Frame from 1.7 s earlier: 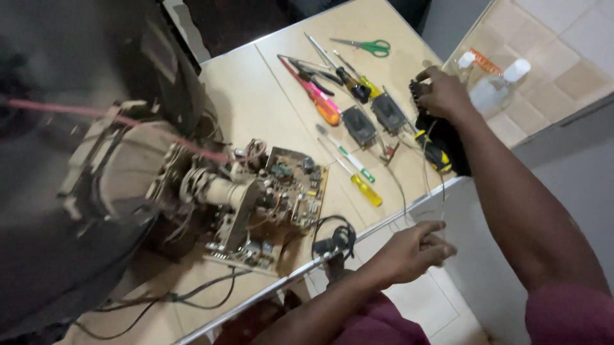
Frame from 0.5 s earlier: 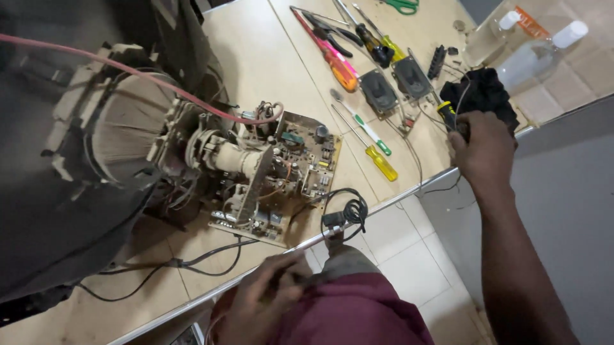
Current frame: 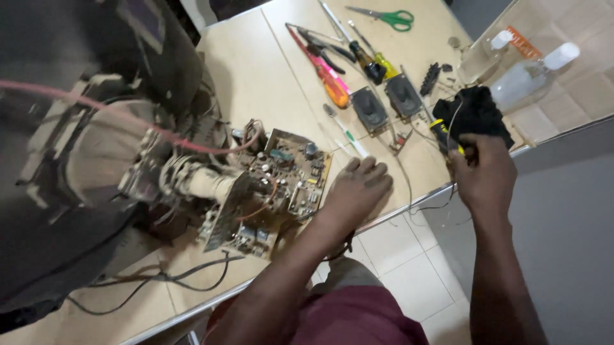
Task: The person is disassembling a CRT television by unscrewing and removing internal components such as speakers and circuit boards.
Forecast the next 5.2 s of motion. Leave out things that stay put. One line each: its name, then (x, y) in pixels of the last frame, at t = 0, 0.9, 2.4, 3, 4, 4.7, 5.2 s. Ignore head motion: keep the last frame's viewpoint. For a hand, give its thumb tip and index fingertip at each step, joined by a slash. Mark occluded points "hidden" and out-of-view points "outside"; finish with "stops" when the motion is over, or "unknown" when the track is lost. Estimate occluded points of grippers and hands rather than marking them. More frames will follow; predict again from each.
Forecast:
yellow-handled screwdriver: (364, 193) (368, 219) (130, 331) (123, 330) (122, 333) (124, 340) (138, 336)
left hand: (384, 191)/(386, 182) (302, 309)/(310, 312) (47, 312)/(13, 312) (46, 313)/(17, 312) (37, 317)/(10, 322) (47, 311)/(14, 313) (49, 335)/(68, 336)
right hand: (455, 153)/(463, 138) (373, 228)/(367, 217) outside outside outside outside (89, 337)/outside

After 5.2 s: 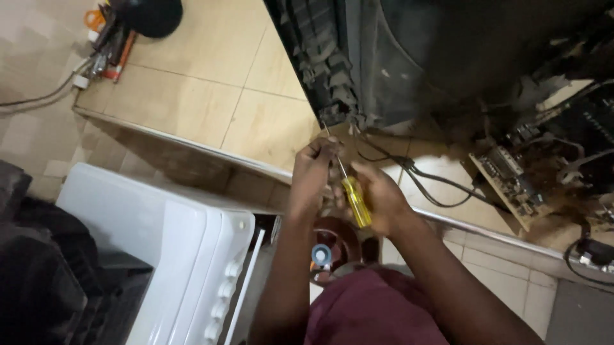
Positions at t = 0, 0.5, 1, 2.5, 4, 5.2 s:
yellow-handled screwdriver: (352, 191) (354, 189) (362, 183) (347, 178) (363, 191) (357, 189)
left hand: (334, 138)/(341, 150) (330, 139)/(310, 107) (343, 118)/(322, 110) (343, 119)/(312, 102) (336, 124)/(310, 98) (335, 125)/(320, 106)
right hand: (349, 162)/(340, 183) (364, 202)/(350, 216) (370, 181)/(356, 196) (345, 180)/(349, 184) (379, 198)/(364, 195) (365, 193)/(345, 201)

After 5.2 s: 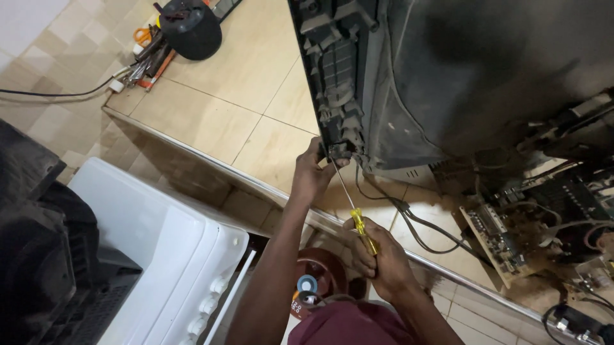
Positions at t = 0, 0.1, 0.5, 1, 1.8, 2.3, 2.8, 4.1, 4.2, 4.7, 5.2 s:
yellow-handled screwdriver: (358, 220) (359, 219) (358, 219) (358, 220) (367, 220) (356, 215) (353, 220) (361, 207) (364, 207) (411, 223) (446, 230)
left hand: (346, 159)/(335, 141) (346, 159)/(336, 139) (346, 160)/(336, 141) (348, 159)/(337, 142) (350, 165)/(336, 150) (337, 157)/(347, 167) (340, 167)/(348, 166) (332, 140)/(344, 150) (331, 140)/(344, 150) (331, 147)/(336, 154) (332, 143)/(337, 149)
right hand: (365, 225)/(345, 229) (365, 224)/(345, 229) (367, 225)/(346, 229) (365, 225)/(345, 229) (358, 224)/(363, 224) (352, 219)/(358, 220) (364, 234)/(350, 248) (358, 223)/(362, 197) (366, 224)/(365, 195) (411, 238)/(411, 209) (445, 245)/(448, 213)

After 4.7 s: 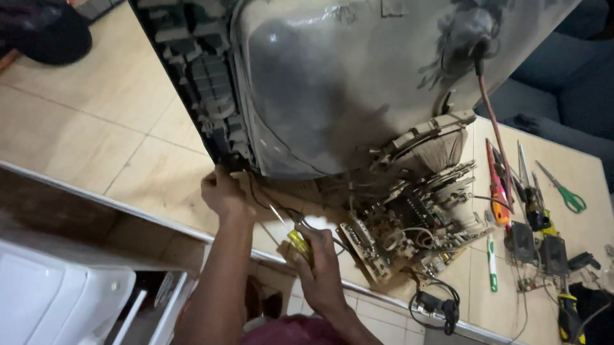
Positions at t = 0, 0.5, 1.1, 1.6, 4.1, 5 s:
yellow-handled screwdriver: (297, 240) (331, 241) (330, 254) (299, 228) (306, 230) (306, 230)
left hand: (220, 168)/(226, 175) (220, 165)/(226, 171) (203, 212)/(206, 209) (270, 250)/(273, 255) (226, 202)/(233, 207) (214, 207)/(212, 197)
right hand: (298, 254)/(298, 226) (323, 258)/(326, 228) (342, 262)/(332, 236) (299, 243)/(299, 226) (441, 283)/(440, 282) (548, 327)/(552, 323)

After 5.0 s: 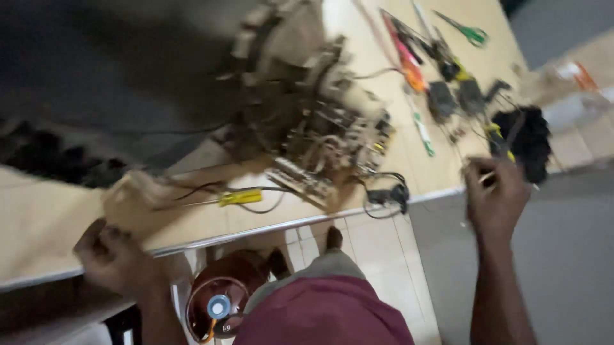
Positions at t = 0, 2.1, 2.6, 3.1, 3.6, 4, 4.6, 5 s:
left hand: (115, 231)/(106, 222) (109, 171)/(131, 178) (112, 164)/(135, 170) (83, 211)/(79, 202) (117, 191)/(94, 191) (120, 188)/(106, 185) (100, 194)/(93, 186) (101, 195)/(79, 180)

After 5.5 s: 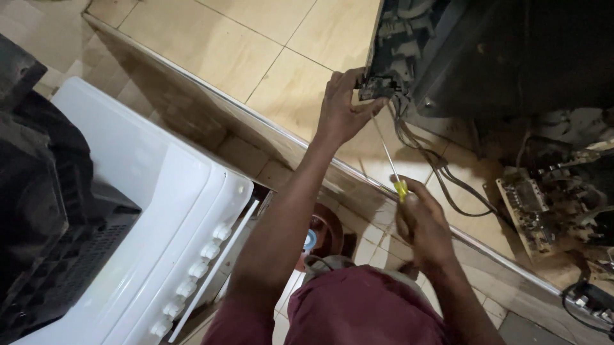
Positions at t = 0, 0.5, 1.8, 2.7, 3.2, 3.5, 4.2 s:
yellow-handled screwdriver: (400, 187) (382, 160) (378, 166) (383, 171) (384, 162) (374, 167) (376, 161)
left hand: (386, 99)/(370, 73) (389, 101)/(367, 77) (368, 90)/(371, 78) (370, 97)/(368, 80) (367, 104)/(366, 105) (380, 112)/(377, 128) (358, 105)/(372, 70)
right hand: (412, 195)/(397, 178) (393, 161)/(369, 153) (388, 159)/(364, 172) (387, 156)/(369, 162) (379, 143)/(384, 153) (389, 158)/(361, 174) (371, 163)/(371, 164)

